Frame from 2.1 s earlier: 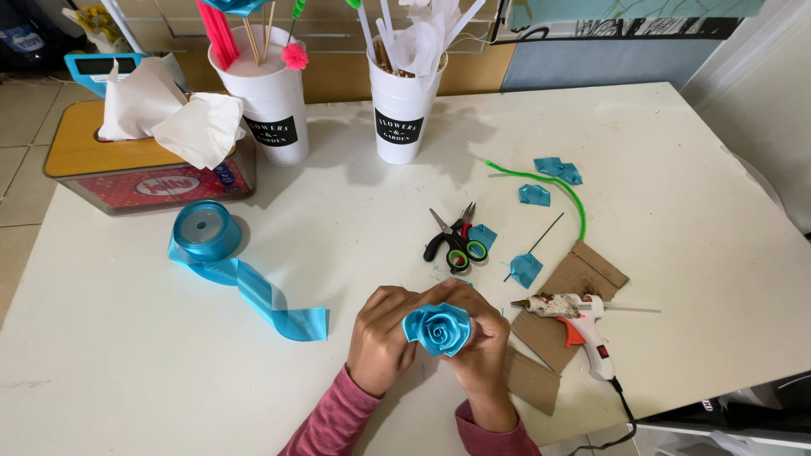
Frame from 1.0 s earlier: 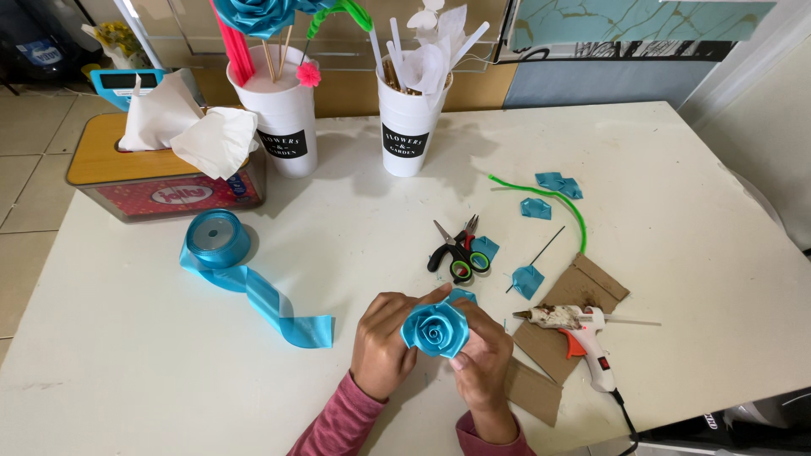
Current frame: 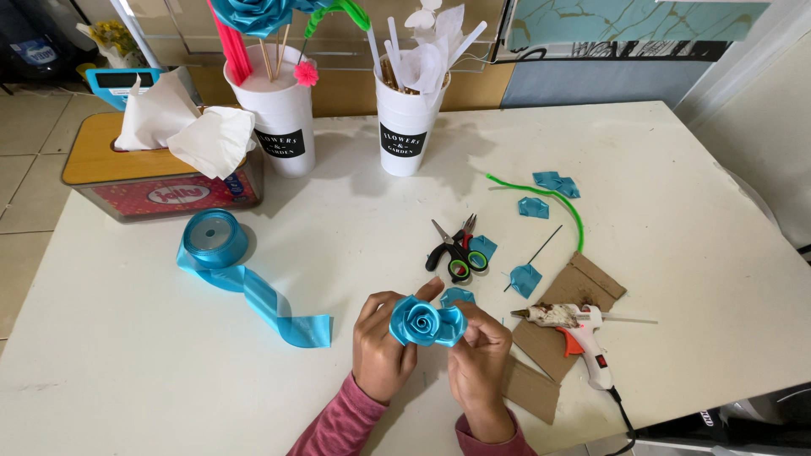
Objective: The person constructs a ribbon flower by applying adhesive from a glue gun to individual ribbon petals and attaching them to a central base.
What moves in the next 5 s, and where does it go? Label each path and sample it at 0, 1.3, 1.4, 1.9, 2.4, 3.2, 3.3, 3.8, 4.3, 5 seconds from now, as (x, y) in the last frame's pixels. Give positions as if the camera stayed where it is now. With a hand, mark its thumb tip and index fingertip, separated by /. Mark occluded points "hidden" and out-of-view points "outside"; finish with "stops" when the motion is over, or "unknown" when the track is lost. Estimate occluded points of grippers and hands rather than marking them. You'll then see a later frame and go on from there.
blue ribbon rose on a stick: (416, 322) (413, 312) (411, 313) (394, 324) (376, 317) (386, 334) (389, 332) (385, 335) (398, 342) (404, 346)
blue ribbon petal: (450, 327) (445, 304) (444, 304) (442, 310) (434, 307) (439, 306) (443, 312) (426, 325) (422, 326) (428, 332)
left hand: (411, 318)/(423, 320) (405, 312)/(421, 308) (402, 312)/(404, 332) (421, 314)/(426, 307) (412, 312)/(413, 311) (415, 311)/(415, 313) (395, 330)/(419, 306) (392, 335)/(408, 345) (406, 340)/(401, 350) (410, 357)/(403, 357)
right hand: (435, 325)/(444, 324) (435, 309)/(434, 309) (434, 308)/(431, 308) (436, 308)/(426, 311) (422, 319)/(426, 317) (428, 317)/(435, 314) (428, 321)/(437, 313) (423, 326)/(431, 322) (410, 325)/(416, 322) (411, 341)/(424, 343)

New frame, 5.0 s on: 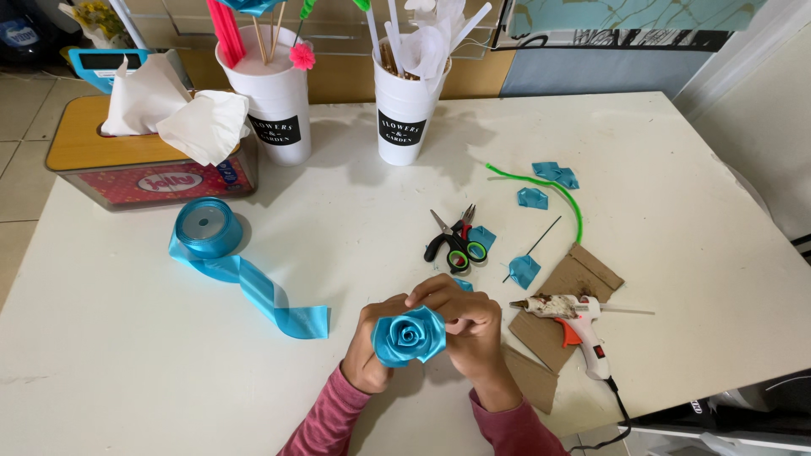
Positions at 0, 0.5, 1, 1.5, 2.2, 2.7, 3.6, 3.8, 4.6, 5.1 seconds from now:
blue ribbon rose on a stick: (404, 337) (405, 335) (405, 336) (414, 311) (417, 282) (430, 294) (434, 305) (436, 308) (451, 324) (453, 325)
left hand: (411, 348)/(403, 348) (409, 338)/(398, 348) (413, 332)/(432, 336) (407, 316)/(395, 336) (413, 299)/(404, 283) (417, 306)/(413, 292) (442, 324)/(424, 303) (441, 323)/(425, 304) (447, 350)/(443, 316) (446, 351)/(444, 309)
right hand: (413, 332)/(426, 334) (403, 327)/(402, 320) (418, 333)/(406, 313) (419, 310)/(422, 298) (429, 294)/(431, 288) (440, 300)/(441, 297) (438, 312)/(445, 299) (447, 321)/(456, 304) (436, 335)/(461, 321) (434, 318)/(457, 323)

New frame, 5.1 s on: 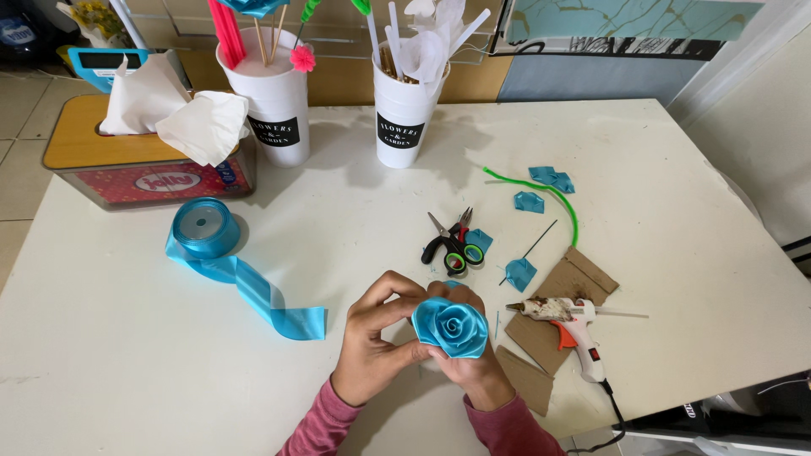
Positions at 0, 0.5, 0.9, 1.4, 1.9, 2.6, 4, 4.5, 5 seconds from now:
blue ribbon rose on a stick: (450, 327) (438, 320) (436, 322) (438, 320) (428, 322) (434, 319) (446, 310) (453, 303) (452, 313)
left hand: (443, 353)/(441, 311) (440, 323)/(432, 307) (434, 326)/(428, 310) (434, 324)/(429, 300) (433, 334)/(414, 304) (433, 332)/(418, 305) (435, 360)/(419, 290) (462, 331)/(467, 323) (445, 372)/(423, 308)
right hand: (431, 320)/(453, 326) (441, 342)/(434, 323) (413, 325)/(428, 326) (427, 327)/(436, 322) (420, 331)/(433, 327) (434, 316)/(442, 317) (450, 316)/(439, 297) (367, 388)/(356, 373) (450, 317)/(438, 300)

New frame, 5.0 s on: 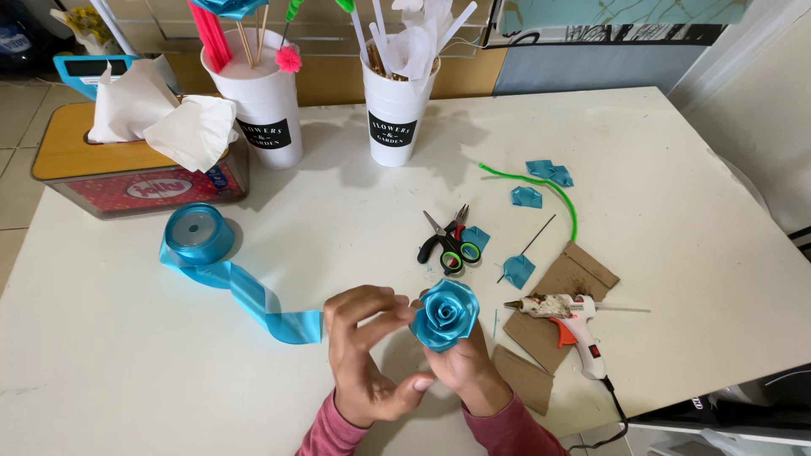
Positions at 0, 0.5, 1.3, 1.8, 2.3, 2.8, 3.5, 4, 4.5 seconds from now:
blue ribbon rose on a stick: (445, 314) (443, 317) (443, 320) (441, 336) (446, 342) (444, 333) (444, 318) (346, 288) (394, 274)
blue ribbon petal: hidden hidden hidden hidden hidden hidden hidden (431, 283) (521, 265)
left hand: (431, 379)/(408, 313) (441, 326)/(414, 305) (436, 329)/(403, 322) (428, 343)/(409, 334) (443, 354)/(414, 333) (440, 345)/(411, 318) (432, 329)/(413, 302) (366, 305)/(362, 292) (398, 292)/(386, 282)
right hand: (443, 318)/(430, 301) (429, 318)/(430, 308) (451, 325)/(441, 296) (438, 326)/(440, 323) (436, 321)/(449, 330) (440, 322)/(440, 318) (442, 315)/(446, 308) (434, 302)/(439, 294) (501, 275)/(509, 255)

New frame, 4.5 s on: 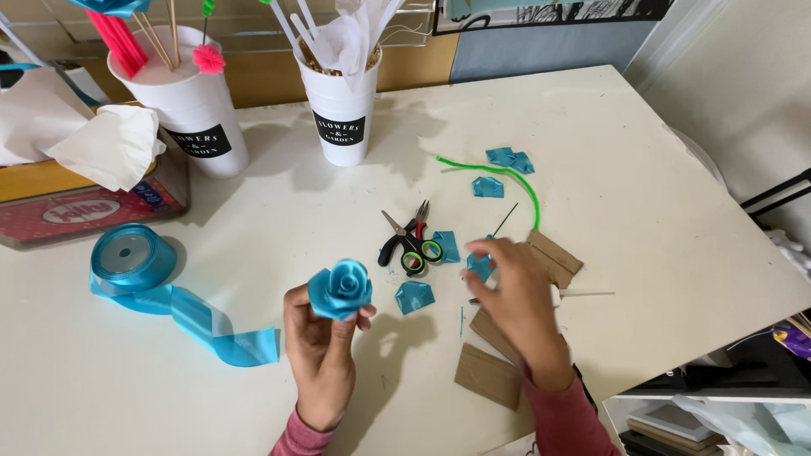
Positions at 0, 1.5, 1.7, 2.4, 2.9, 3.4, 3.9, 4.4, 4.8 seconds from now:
blue ribbon rose on a stick: (340, 289) (340, 387) (336, 392) (350, 402) (336, 399) (337, 392) (332, 388) (327, 379) (332, 383)
blue ribbon petal: (414, 296) (415, 347) (413, 345) (414, 343) (404, 340) (398, 331) stops
blue ribbon petal: (445, 247) (445, 247) (445, 247) (445, 247) (433, 304) stops
left hand: (344, 308)/(331, 298) (393, 348)/(392, 336) (386, 343)/(387, 333) (389, 342)/(388, 336) (380, 338)/(377, 334) (374, 329)/(372, 327) stops
right hand: (461, 274)/(468, 252) (415, 345)/(416, 333) (436, 347)/(449, 309) (555, 381)/(539, 381) (440, 328)/(441, 334) (444, 380)/(455, 390) (426, 355)/(426, 353) (506, 318)/(453, 359) (419, 346)/(411, 307)

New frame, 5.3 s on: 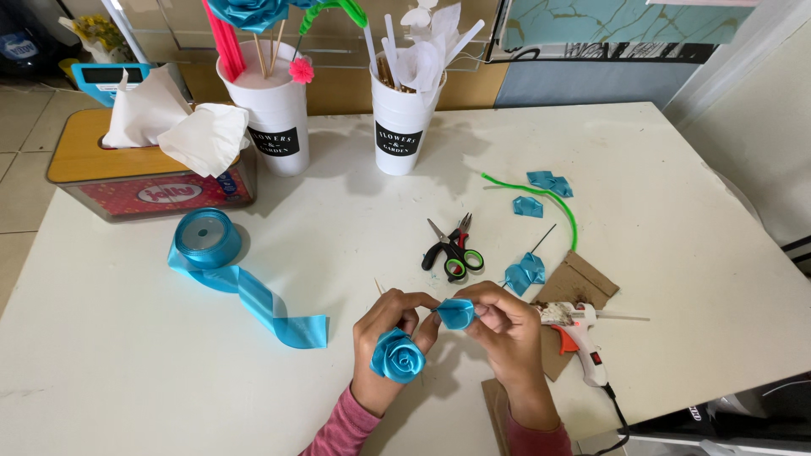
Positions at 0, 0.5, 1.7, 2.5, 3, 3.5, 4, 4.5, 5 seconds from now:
blue ribbon rose on a stick: (398, 357) (393, 356) (362, 318) (375, 317) (380, 314) (403, 288) (406, 270) (388, 261) (394, 274)
blue ribbon petal: (456, 313) (459, 308) (411, 275) (408, 284) (420, 272) (429, 258) (433, 261) (432, 273) (423, 258)
left hand: (437, 315)/(435, 307) (439, 314)/(436, 309) (396, 282)/(390, 278) (378, 271)/(379, 250) (386, 283)/(373, 239) (379, 282)/(388, 284) (387, 270)/(396, 274) (377, 272)/(387, 278) (390, 274)/(397, 281)
right hand: (462, 321)/(457, 304) (459, 310)/(457, 300) (407, 282)/(407, 278) (404, 288)/(406, 289) (422, 284)/(418, 283) (430, 269)/(424, 266) (431, 270)/(426, 266) (430, 280)/(426, 272) (415, 264)/(416, 263)

